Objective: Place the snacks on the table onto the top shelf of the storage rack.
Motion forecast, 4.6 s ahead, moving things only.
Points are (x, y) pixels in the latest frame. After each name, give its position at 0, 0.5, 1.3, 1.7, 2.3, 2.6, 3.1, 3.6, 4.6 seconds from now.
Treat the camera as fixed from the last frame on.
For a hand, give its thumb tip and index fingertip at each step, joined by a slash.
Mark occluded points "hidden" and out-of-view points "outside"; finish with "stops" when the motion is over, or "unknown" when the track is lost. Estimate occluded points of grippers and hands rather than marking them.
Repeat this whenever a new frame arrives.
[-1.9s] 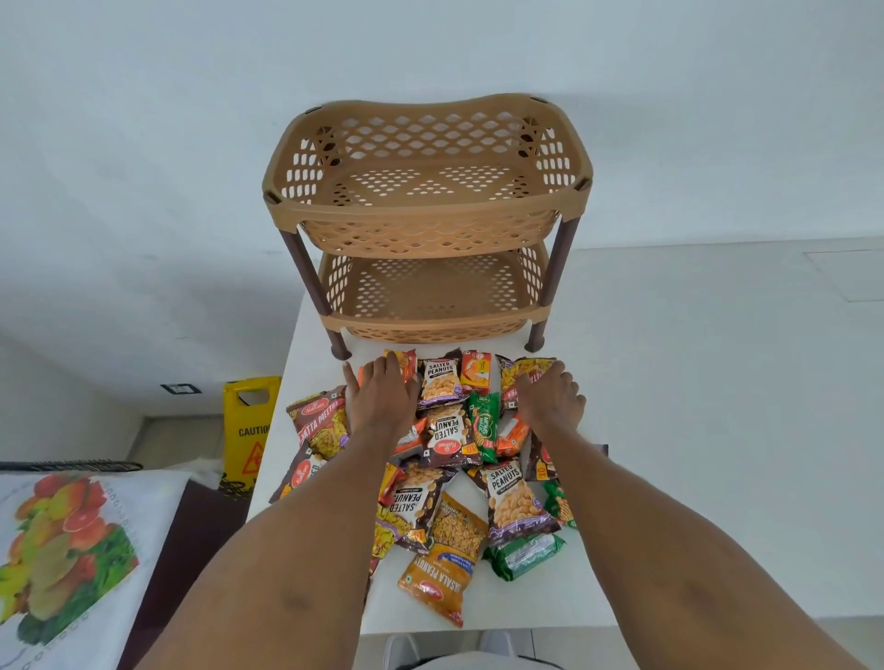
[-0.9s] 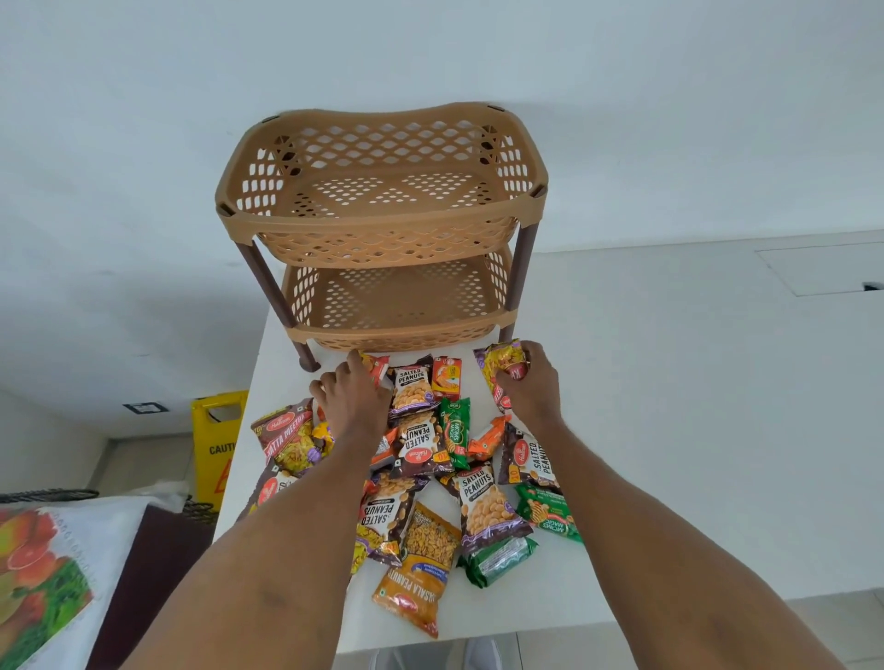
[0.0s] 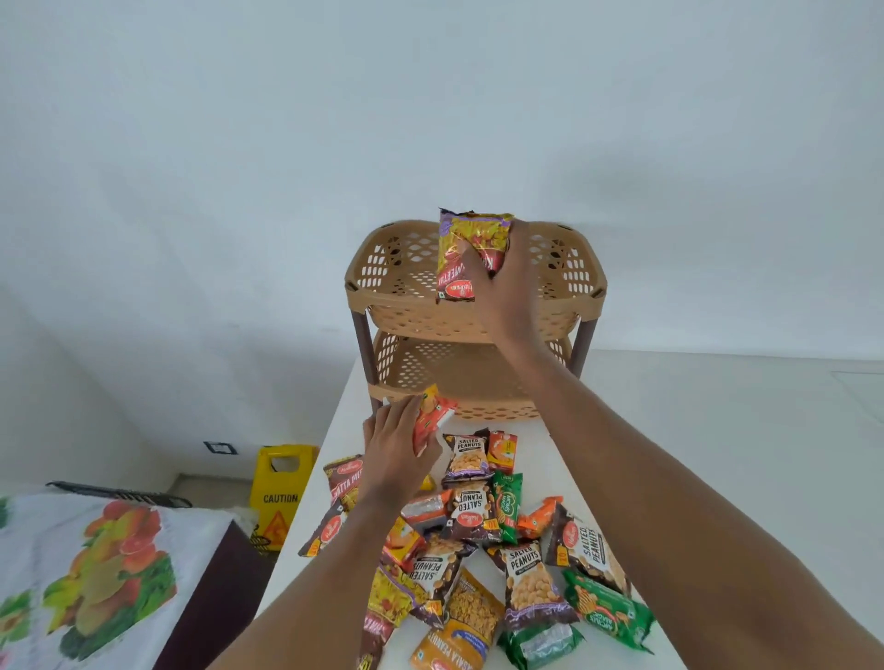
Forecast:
maroon and yellow snack bag: (471, 253) (447, 261) (422, 269) stops
red and yellow biscuit pack: (432, 417) (413, 350) (380, 237) (428, 235) (465, 273) stops
maroon and yellow snack bag: (345, 479) (345, 479) (345, 479) (345, 479) (345, 479) (345, 479) (345, 479) (345, 479) (364, 465)
yellow and purple biscuit pack: (424, 485) (424, 485) (424, 485) (424, 485) (424, 485) (424, 485) (424, 485) (424, 485) (395, 481)

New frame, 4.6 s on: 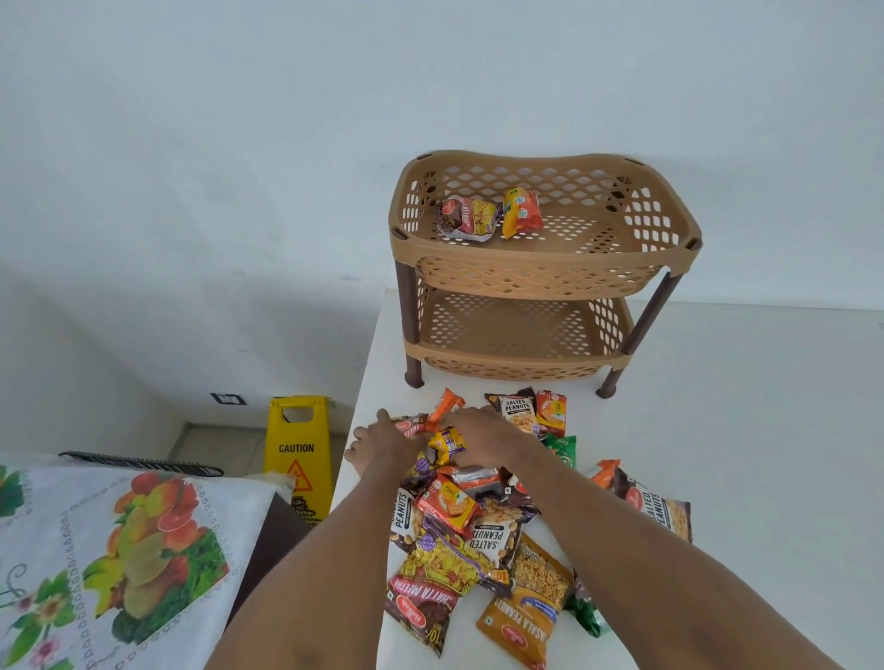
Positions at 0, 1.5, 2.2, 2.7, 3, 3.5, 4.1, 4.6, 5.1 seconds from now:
maroon and yellow snack bag: (410, 431) (458, 200) (559, 175) (590, 217) (593, 222) (574, 221) stops
yellow and purple biscuit pack: (443, 446) (482, 407) (501, 358) (508, 376) (509, 371) (619, 209) (460, 237) (447, 236) (437, 232)
left hand: (428, 433)/(379, 421) (494, 179)/(476, 166) (563, 157)/(537, 166) (559, 217)/(550, 210) (587, 249)/(601, 218) (553, 202)/(563, 187) (421, 224)/(426, 205) (409, 207)/(425, 211) (416, 229)/(421, 222)
right hand: (456, 457)/(444, 421) (477, 425)/(481, 388) (496, 377)/(503, 338) (505, 387)/(506, 347) (504, 385)/(514, 347) (597, 231)/(657, 183) (463, 238)/(476, 215) (458, 246)/(467, 224) (465, 220)/(469, 232)

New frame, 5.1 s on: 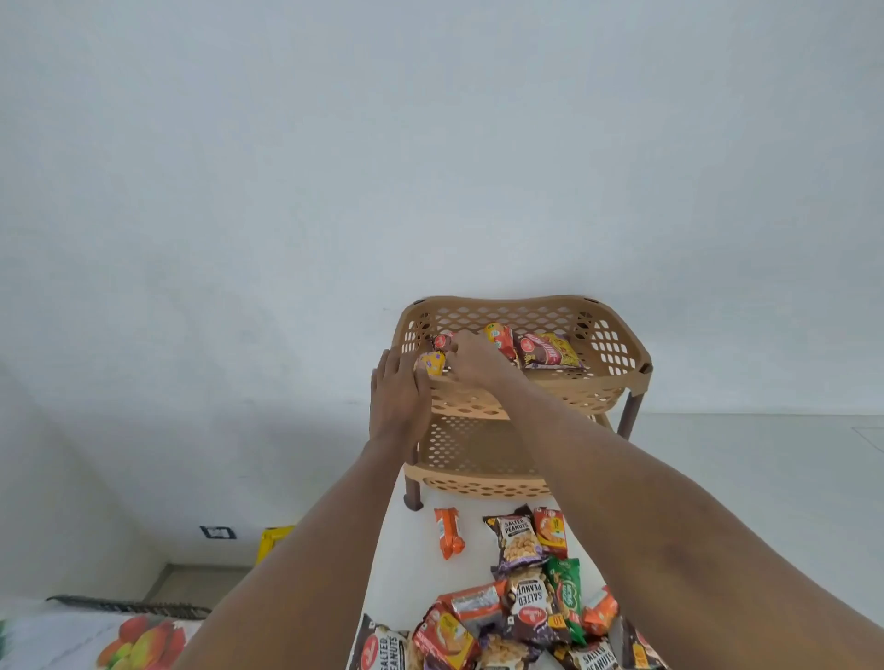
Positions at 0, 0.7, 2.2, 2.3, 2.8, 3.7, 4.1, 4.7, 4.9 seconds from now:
salted peanuts bag: (517, 540) (517, 540) (486, 545) (484, 545) (516, 484) (465, 366) (491, 373) stops
orange and silver biscuit pack: (474, 604) (474, 604) (442, 533) (440, 533) (428, 491) (433, 426) (445, 337) (512, 326) (512, 360)
left hand: (413, 364)/(417, 357) (461, 529)/(458, 500) (457, 549)/(438, 525) (454, 549)/(434, 525) (446, 502)/(426, 486) (447, 431)/(423, 405) (461, 342)/(444, 323) (484, 351)/(471, 333) (487, 380)/(482, 365)
right hand: (453, 354)/(458, 363) (509, 515)/(504, 509) (482, 555)/(509, 535) (480, 554)/(507, 524) (501, 488)/(493, 463) (489, 368)/(500, 367) (470, 318)/(466, 320) (519, 342)/(529, 322) (514, 374)/(524, 347)

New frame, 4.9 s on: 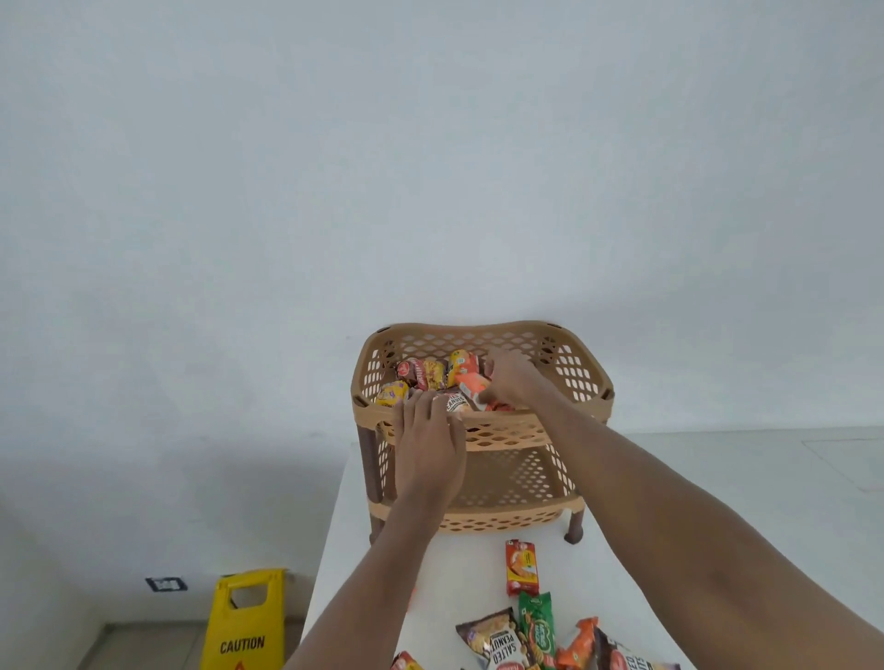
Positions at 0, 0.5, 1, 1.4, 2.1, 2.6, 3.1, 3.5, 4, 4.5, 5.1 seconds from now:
red and yellow biscuit pack: (521, 566) (521, 566) (521, 566) (521, 566) (502, 554) (476, 558) (523, 371) (523, 385) (523, 398) stops
small orange biscuit pack: (405, 584) (405, 584) (405, 584) (405, 584) (405, 556) (416, 554) (479, 454) (485, 384) (494, 377) (549, 353) (548, 395)
left hand: (452, 413)/(447, 397) (446, 434)/(439, 393) (441, 518)/(438, 465) (424, 613)/(405, 567) (423, 578)/(416, 549) (421, 587)/(431, 562) (481, 484)/(491, 458) (485, 412)/(498, 389) (494, 393)/(500, 358) (545, 380)/(522, 351) (534, 449)/(525, 401)
right hand: (480, 403)/(490, 375) (493, 400)/(492, 395) (508, 432)/(506, 430) (532, 546)/(531, 544) (495, 573)/(513, 541) (476, 583)/(480, 540) (517, 390)/(539, 365) (523, 402)/(533, 373) (536, 371)/(540, 384) (537, 351)/(557, 335) (553, 402)/(562, 390)

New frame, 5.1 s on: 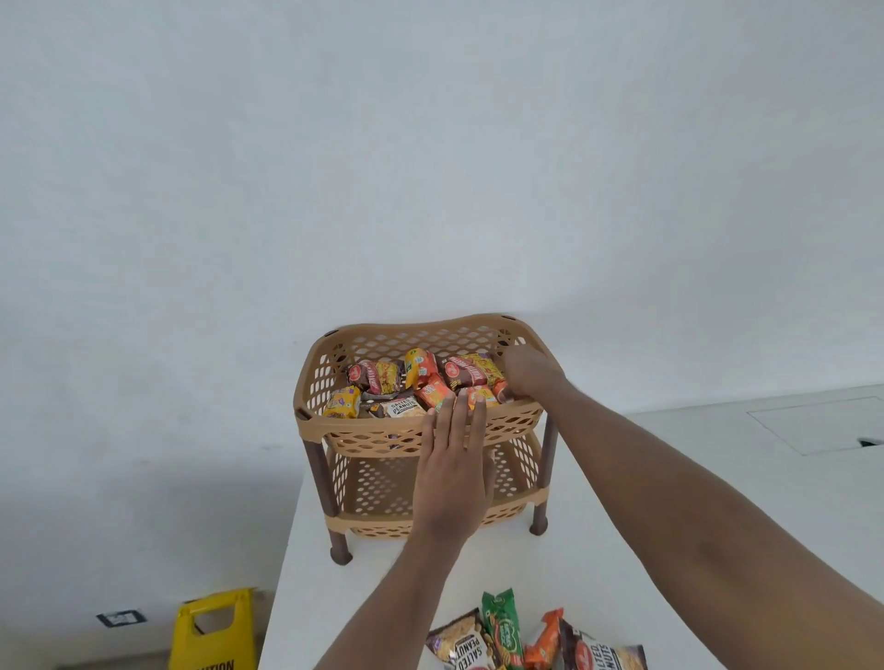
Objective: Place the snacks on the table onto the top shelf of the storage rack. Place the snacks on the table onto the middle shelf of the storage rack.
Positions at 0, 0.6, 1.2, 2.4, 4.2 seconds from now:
salted peanuts bag: (604, 656) (604, 656) (604, 656) (579, 592) (371, 465)
salted peanuts bag: (466, 648) (466, 648) (466, 648) (472, 665) (391, 547)
left hand: (489, 448)/(477, 400) (479, 461)/(471, 408) (462, 607)/(446, 582) (483, 654)/(450, 652) (394, 539)/(381, 524)
right hand: (509, 397)/(517, 384) (511, 399)/(506, 398) (543, 618)/(540, 592) (568, 612)/(559, 579) (396, 455)/(398, 461)

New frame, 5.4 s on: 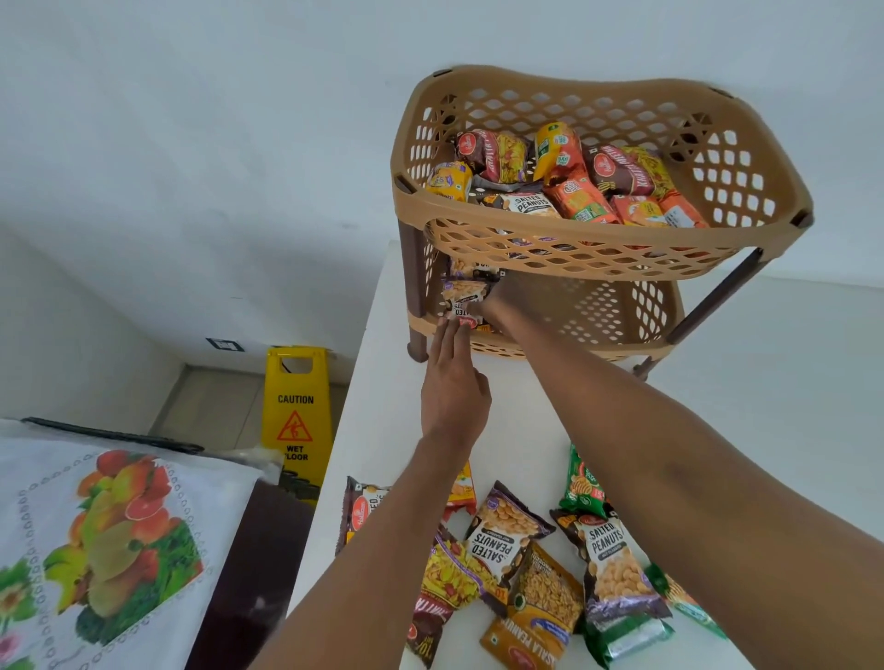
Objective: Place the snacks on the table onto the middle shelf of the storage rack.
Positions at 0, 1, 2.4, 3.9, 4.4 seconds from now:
red and yellow biscuit pack: (461, 489) (461, 489) (522, 309) (509, 315) (509, 315)
salted peanuts bag: (363, 514) (363, 514) (466, 455) (550, 290) hidden
left hand: (472, 369)/(463, 320) (426, 445)/(417, 408) (480, 439)/(453, 438) (486, 429)/(480, 391) (489, 448)/(476, 398)
right hand: (460, 302)/(486, 301) (457, 473)/(456, 437) (517, 316)/(537, 302) (557, 292)/(562, 287) unknown

